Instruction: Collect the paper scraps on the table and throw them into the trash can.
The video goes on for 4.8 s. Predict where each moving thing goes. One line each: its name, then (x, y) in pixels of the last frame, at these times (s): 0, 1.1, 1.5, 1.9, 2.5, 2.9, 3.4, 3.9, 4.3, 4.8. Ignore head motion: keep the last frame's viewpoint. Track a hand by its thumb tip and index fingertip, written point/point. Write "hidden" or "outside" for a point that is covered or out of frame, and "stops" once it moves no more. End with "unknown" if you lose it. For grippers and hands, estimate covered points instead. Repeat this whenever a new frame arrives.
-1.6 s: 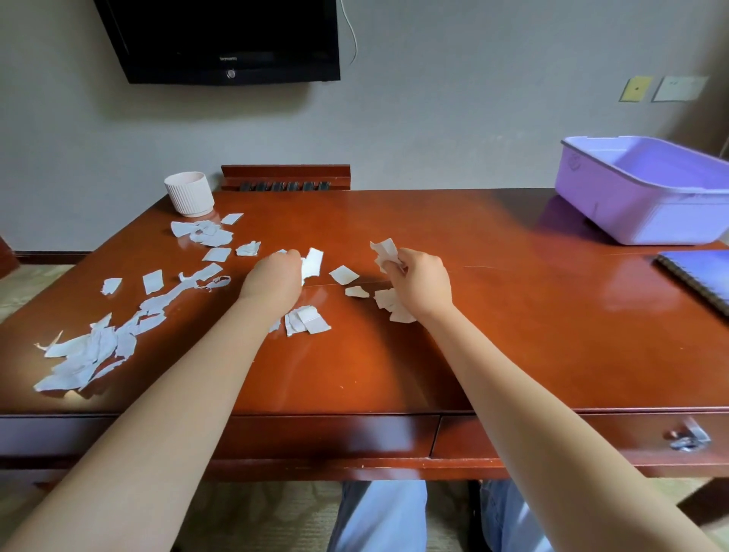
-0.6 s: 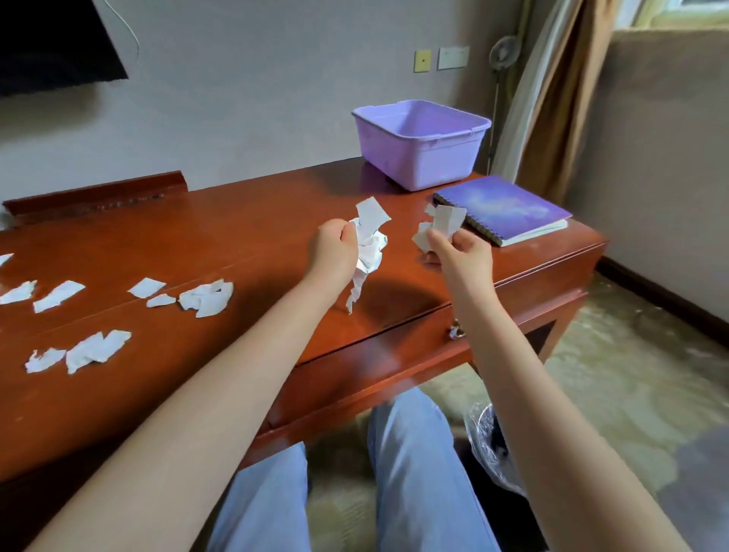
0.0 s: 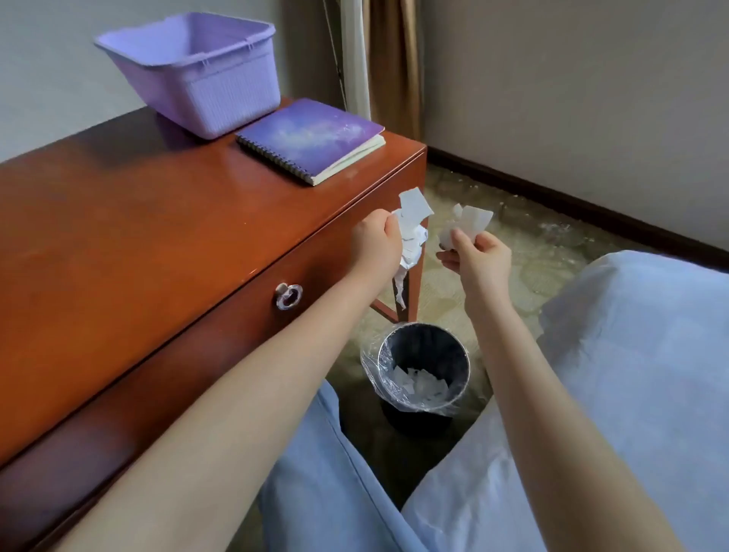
bunch of white paper scraps: (409, 233) (422, 324) hidden hidden hidden hidden hidden hidden hidden hidden
left hand: (382, 217)/(385, 238) (402, 320)/(407, 326) (415, 340)/(411, 346) (414, 324)/(409, 330) (348, 224)/(358, 224) (61, 231)/(79, 225) outside outside outside outside
right hand: (457, 233)/(456, 247) (441, 349)/(446, 343) (436, 345)/(439, 345) (432, 327)/(430, 328) (394, 229)/(388, 225) (160, 222)/(142, 221) outside outside outside outside

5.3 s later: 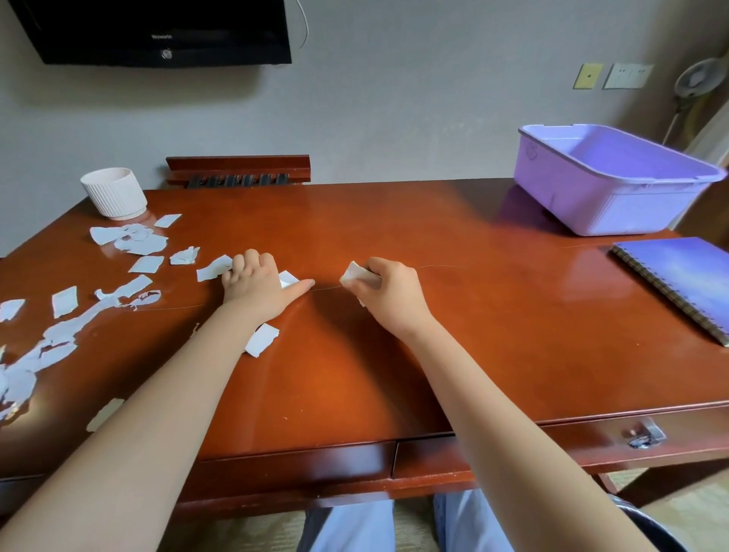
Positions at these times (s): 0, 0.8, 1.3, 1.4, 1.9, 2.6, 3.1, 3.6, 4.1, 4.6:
bunch of white paper scraps: (287, 279) (242, 279) (194, 331) (198, 334) (187, 313) (174, 330) (184, 326) (196, 274) (212, 263) (219, 265)
bunch of white paper scraps: (359, 275) (314, 302) (240, 337) (241, 338) (239, 325) (240, 336) (238, 335) (269, 280) (265, 262) (262, 263)
left hand: (308, 275)/(266, 263) (254, 256)/(234, 258) (219, 317)/(194, 331) (223, 320)/(196, 332) (209, 299)/(190, 303) (199, 324)/(173, 322) (200, 323)/(194, 314) (204, 268)/(193, 267) (217, 270)/(222, 263) (217, 274)/(243, 252)
right hand: (350, 278)/(369, 294) (298, 301)/(318, 313) (249, 346)/(259, 332) (251, 344)/(255, 331) (223, 332)/(237, 284) (226, 337)/(236, 313) (235, 342)/(241, 316) (263, 280)/(269, 270) (261, 263)/(267, 258) (255, 263)/(264, 259)

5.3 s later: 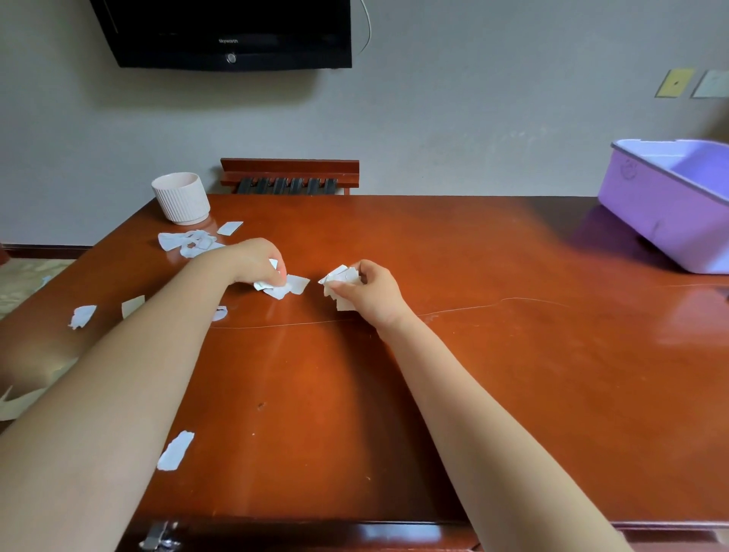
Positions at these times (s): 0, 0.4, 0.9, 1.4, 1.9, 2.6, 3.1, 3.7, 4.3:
bunch of white paper scraps: (279, 283) (329, 262) (651, 359) outside outside outside hidden hidden hidden
bunch of white paper scraps: (341, 283) (397, 269) outside outside outside hidden hidden hidden hidden
left hand: (280, 280)/(279, 274) (340, 253)/(342, 247) (673, 353)/(672, 341) outside outside outside outside outside (528, 308)/(535, 300)
right hand: (329, 281)/(345, 281) (388, 267)/(397, 264) outside outside outside outside outside outside (571, 324)/(569, 333)

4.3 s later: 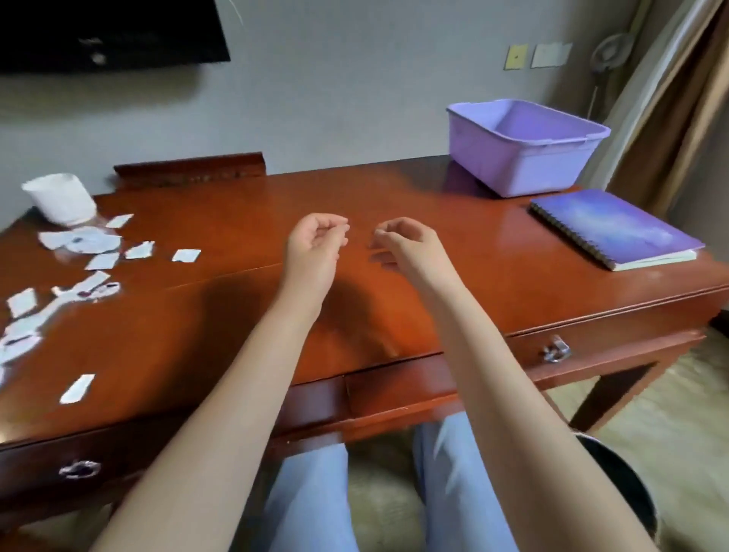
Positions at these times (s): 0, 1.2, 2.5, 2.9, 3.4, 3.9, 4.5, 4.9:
bunch of torn white paper strips: (23, 332) (23, 332) (23, 332) (23, 332) (43, 362) (184, 305) (152, 307) (169, 306)
bunch of torn white paper scraps: (82, 240) (97, 239) (228, 267) (219, 266) (213, 274) (216, 264) (214, 259) (206, 273)
left hand: (340, 221)/(347, 216) (93, 239)/(82, 228) (209, 265)/(220, 278) (43, 313)/(51, 312) (33, 346)/(5, 346) (160, 285)/(177, 283) (39, 285)/outside (156, 276)/(150, 271)
right hand: (378, 231)/(373, 235) (108, 231)/(102, 221) (241, 252)/(239, 247) (163, 290)/(175, 267) (63, 377)/(75, 332) (194, 275)/(192, 273) (139, 286)/(148, 264) (198, 265)/(198, 248)

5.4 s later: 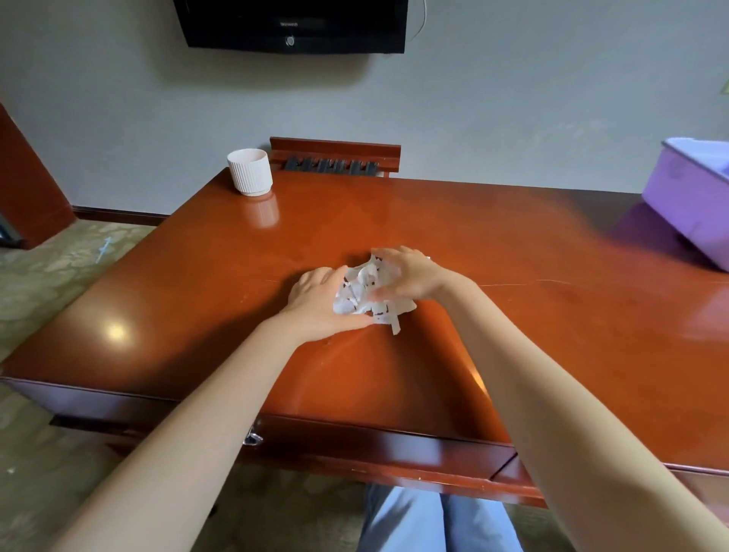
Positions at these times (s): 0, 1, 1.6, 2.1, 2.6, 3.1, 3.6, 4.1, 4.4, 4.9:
bunch of torn white paper strips: (350, 296) (330, 264) (364, 251) (474, 261) (633, 329) outside outside outside outside outside
bunch of torn white paper scraps: (383, 285) (397, 251) (443, 239) (575, 247) outside outside outside outside outside hidden
left hand: (373, 315)/(349, 263) (333, 237)/(329, 249) (365, 215)/(359, 221) (476, 217)/(462, 220) (647, 273)/(614, 269) outside outside outside outside outside
right hand: (366, 294)/(370, 251) (397, 240)/(413, 251) (441, 225)/(441, 229) (578, 225)/(558, 227) outside outside outside outside outside outside

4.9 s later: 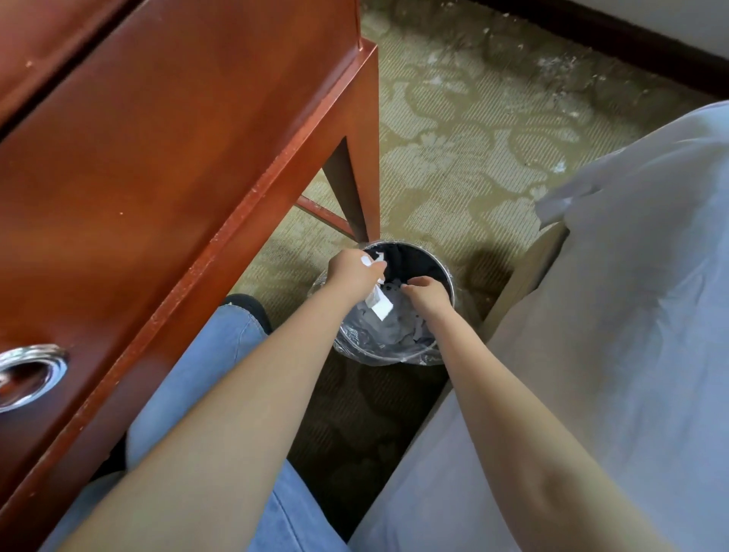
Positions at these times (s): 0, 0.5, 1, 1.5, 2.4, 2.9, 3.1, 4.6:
left hand: (379, 261)/(369, 276) (390, 266)/(374, 271) (383, 261)/(377, 268) (325, 242)/(337, 255) unknown
right hand: (401, 285)/(408, 281) (412, 275)/(410, 274) (410, 268)/(403, 267) (382, 218)/(373, 218) unknown

